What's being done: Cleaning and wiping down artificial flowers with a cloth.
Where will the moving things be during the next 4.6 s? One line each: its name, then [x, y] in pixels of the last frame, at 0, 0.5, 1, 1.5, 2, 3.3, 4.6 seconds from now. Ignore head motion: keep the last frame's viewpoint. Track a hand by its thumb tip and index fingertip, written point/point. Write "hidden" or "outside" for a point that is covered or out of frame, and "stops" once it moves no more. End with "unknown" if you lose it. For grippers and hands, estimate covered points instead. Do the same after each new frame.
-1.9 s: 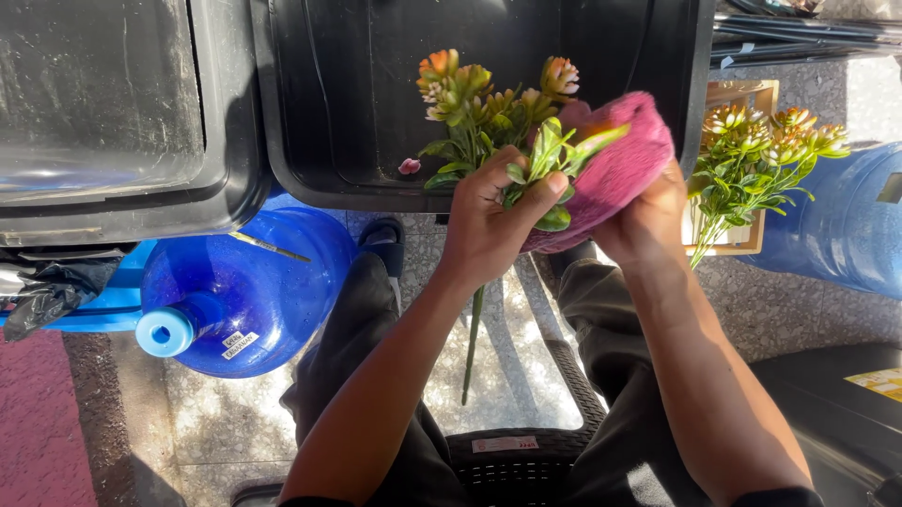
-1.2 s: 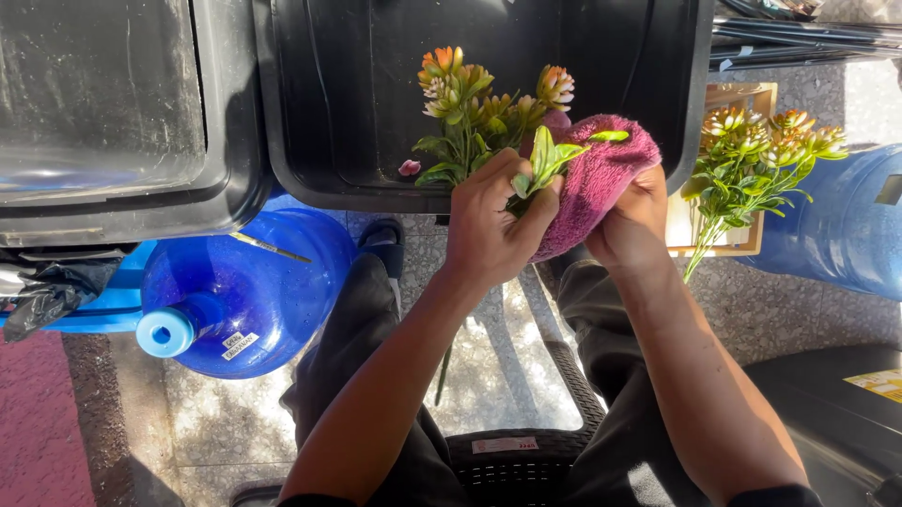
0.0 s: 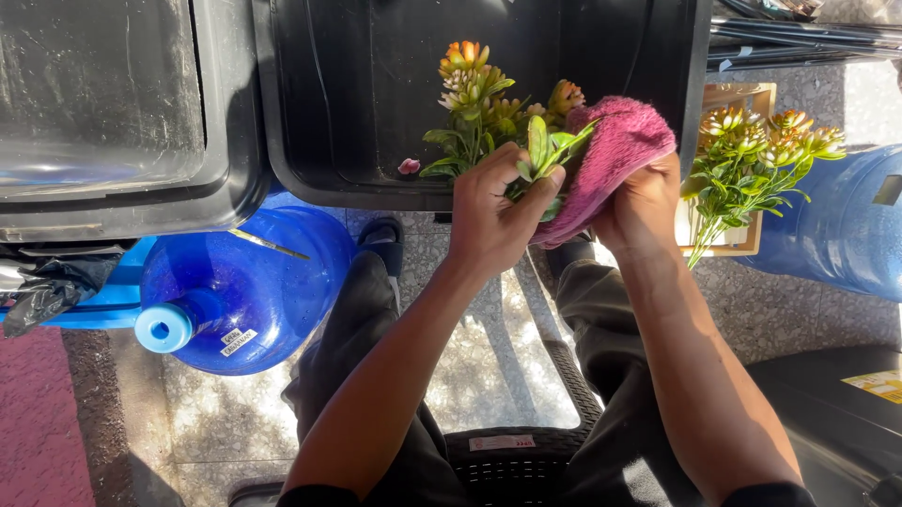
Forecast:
artificial flower bunch with green leaves: [502, 137] [491, 133] [489, 134] [497, 137] [510, 134] [502, 132] [519, 50]
pink cloth: [612, 159] [620, 140] [588, 156] [604, 149] [633, 135] [588, 161] [516, 208]
left hand: [557, 174]/[552, 178] [517, 154]/[521, 152] [546, 170]/[547, 175] [561, 169]/[552, 177] [568, 175]/[561, 182] [556, 177]/[558, 179] [396, 120]/[370, 90]
right hand: [607, 139]/[602, 117] [575, 180]/[570, 139] [569, 151]/[570, 120] [584, 145]/[581, 119] [629, 131]/[617, 98] [581, 140]/[578, 113] [524, 211]/[515, 210]

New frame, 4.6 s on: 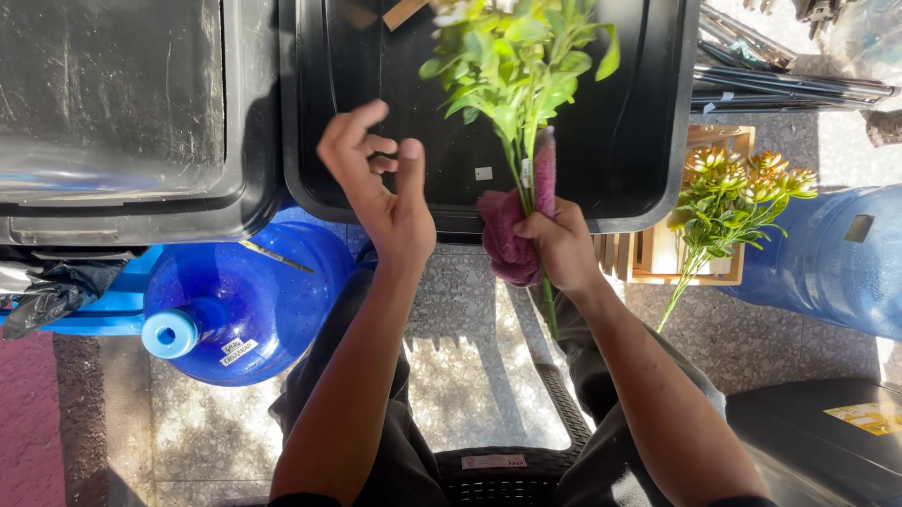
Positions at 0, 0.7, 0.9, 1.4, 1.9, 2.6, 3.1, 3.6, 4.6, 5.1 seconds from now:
artificial flower bunch with green leaves: [519, 85] [444, 89] [426, 109] [475, 121] [467, 109] [461, 111] [503, 117] [499, 125] [554, 120] [538, 125]
pink cloth: [513, 228] [509, 256] [601, 216] [651, 187] [638, 167] [589, 200] [587, 192] [646, 181] [584, 208] [567, 227]
left hand: [407, 142]/[384, 114] [458, 146]/[444, 127] [445, 152]/[434, 131] [487, 162]/[477, 149] [491, 147]/[467, 143] [486, 159]/[476, 146] [518, 173]/[502, 150] [520, 178]/[503, 152] [533, 205]/[520, 168] [511, 203]/[500, 168]
right hand: [520, 231]/[511, 230] [507, 250]/[497, 254] [672, 170]/[619, 141] [720, 149]/[681, 118] [747, 162]/[735, 167] [562, 181]/[558, 140] [548, 200]/[573, 144] [661, 152]/[645, 129] [562, 199]/[563, 176] [542, 240]/[540, 216]

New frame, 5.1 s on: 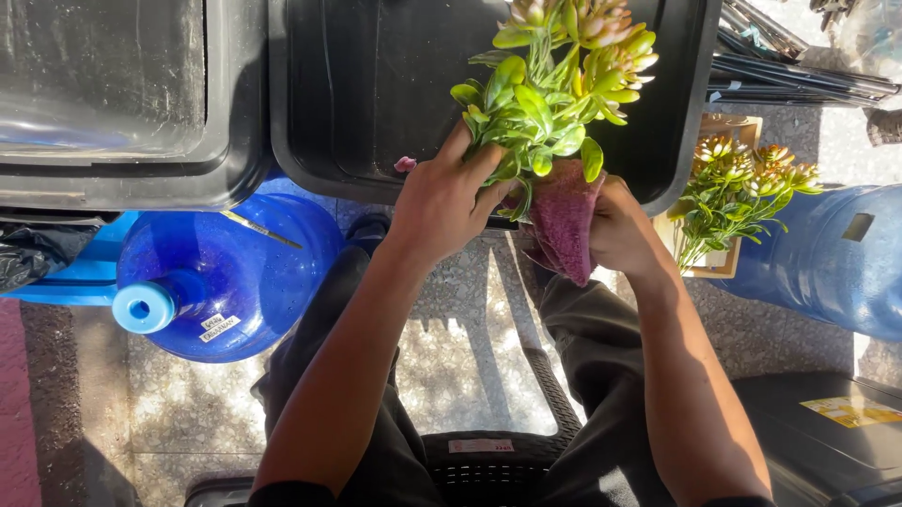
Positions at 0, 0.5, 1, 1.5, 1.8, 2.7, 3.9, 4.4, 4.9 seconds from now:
artificial flower bunch with green leaves: [543, 106] [511, 100] [484, 88] [478, 96] [472, 95] [469, 85] [515, 96] [542, 110] [507, 88]
pink cloth: [567, 215] [616, 185] [573, 201] [635, 161] [625, 182] [566, 199] [636, 178] [595, 177] [579, 194]
left hand: [510, 188]/[500, 149] [495, 168]/[480, 142] [490, 158]/[473, 136] [492, 148]/[480, 133] [490, 138]/[480, 128] [478, 146]/[472, 134] [523, 161]/[501, 159] [514, 209]/[513, 186] [538, 164]/[522, 147]
right hand: [540, 228]/[539, 203] [601, 179]/[597, 146] [550, 210]/[542, 180] [642, 162]/[636, 120] [544, 216]/[573, 146] [548, 197]/[535, 174] [585, 184]/[598, 163] [563, 185]/[571, 153] [597, 171]/[591, 141]

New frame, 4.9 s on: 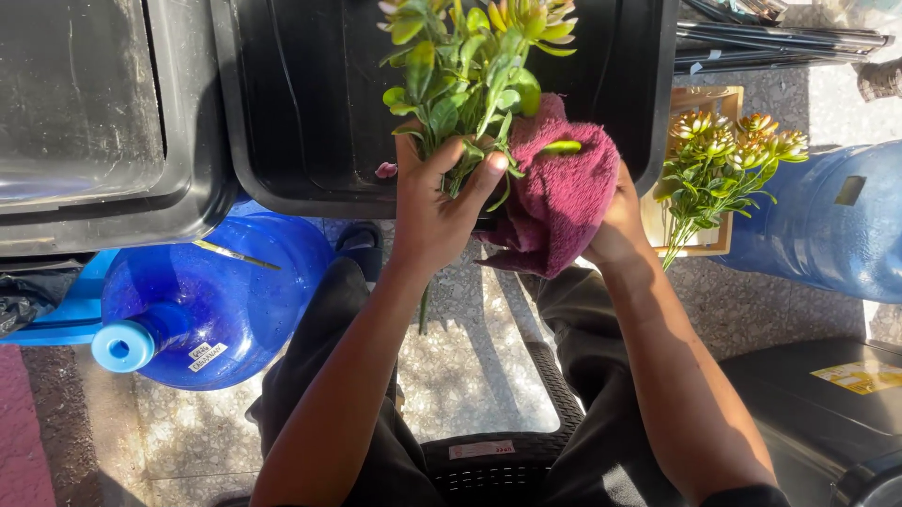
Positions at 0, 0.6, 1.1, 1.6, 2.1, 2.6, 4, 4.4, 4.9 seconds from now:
artificial flower bunch with green leaves: [468, 92] [424, 90] [350, 82] [366, 78] [378, 81] [494, 91] [374, 75] [440, 88] [469, 98]
pink cloth: [558, 190] [585, 169] [580, 171] [530, 200] [580, 169] [557, 181] [526, 219] [554, 181] [599, 159]
left hand: [507, 166]/[491, 149] [478, 150]/[459, 142] [421, 122]/[400, 129] [431, 126]/[411, 123] [438, 141]/[419, 138] [506, 184]/[498, 164] [418, 136]/[395, 125] [468, 160]/[446, 153] [468, 182]/[471, 141]
right hand: [573, 165]/[565, 135] [598, 150]/[572, 124] [582, 154]/[584, 132] [527, 187]/[521, 172] [596, 138]/[585, 122] [548, 154]/[541, 137] [515, 215]/[499, 199] [546, 167]/[531, 150] [544, 194]/[569, 131]

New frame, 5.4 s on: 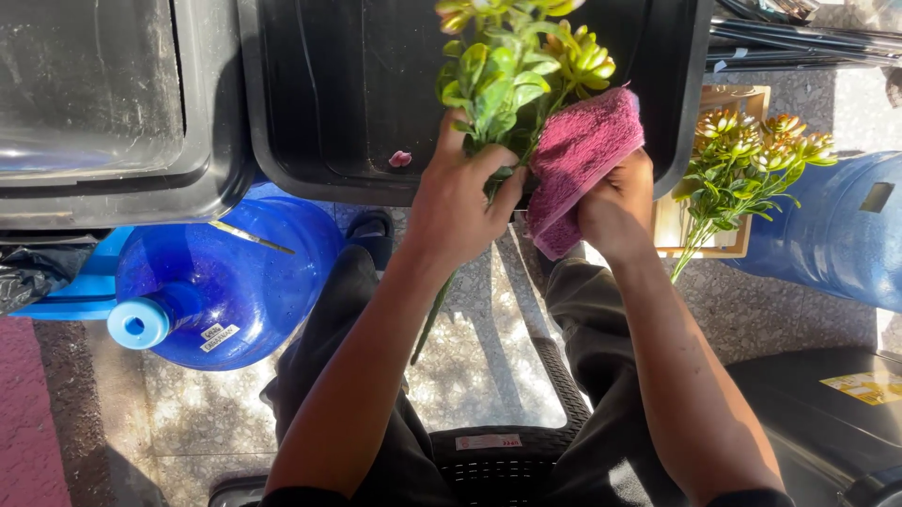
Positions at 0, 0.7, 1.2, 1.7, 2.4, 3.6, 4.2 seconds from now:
artificial flower bunch with green leaves: [510, 92] [541, 86] [509, 86] [539, 93] [495, 122] [542, 288] [512, 241]
pink cloth: [582, 162] [598, 161] [631, 161] [661, 152] [675, 166] [617, 352] [600, 294]
left hand: [521, 178]/[511, 158] [526, 194]/[521, 172] [512, 180]/[504, 168] [520, 189]/[513, 174] [502, 191]/[486, 191] [535, 313]/[504, 284] [504, 270]/[474, 247]
right hand: [559, 160]/[552, 141] [564, 185]/[573, 144] [610, 167]/[610, 149] [661, 119]/[644, 124] [763, 131]/[702, 112] [641, 333]/[624, 324] [576, 307]/[598, 265]

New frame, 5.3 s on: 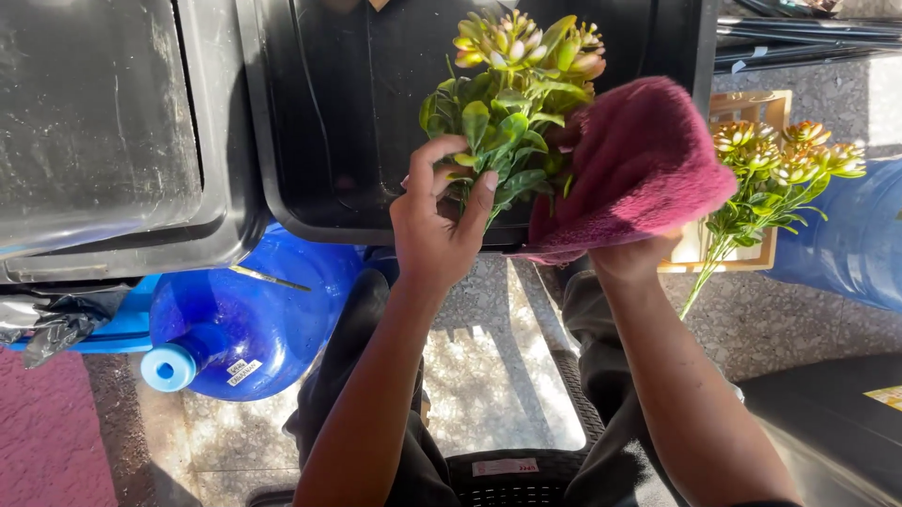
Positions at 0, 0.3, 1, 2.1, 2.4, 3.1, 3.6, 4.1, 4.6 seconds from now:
artificial flower bunch with green leaves: [507, 120] [510, 107] [535, 128] [529, 127] [530, 131] [544, 130] [506, 111] [530, 117] [526, 135]
pink cloth: [637, 169] [596, 183] [569, 194] [573, 190] [592, 183] [587, 183] [649, 161] [582, 167] [649, 181]
left hand: [491, 173]/[456, 140] [503, 168]/[487, 157] [513, 205]/[515, 191] [524, 206]/[528, 188] [519, 203]/[523, 184] [540, 200]/[546, 183] [504, 164]/[493, 157] [522, 205]/[520, 188] [517, 204]/[521, 189]
right hand: [661, 189]/[629, 140] [643, 150]/[601, 133] [551, 196]/[541, 186] [568, 188]/[557, 166] [590, 169]/[575, 149] [604, 150]/[589, 137] [678, 134]/[650, 113] [563, 169]/[557, 154] [652, 169]/[649, 142]

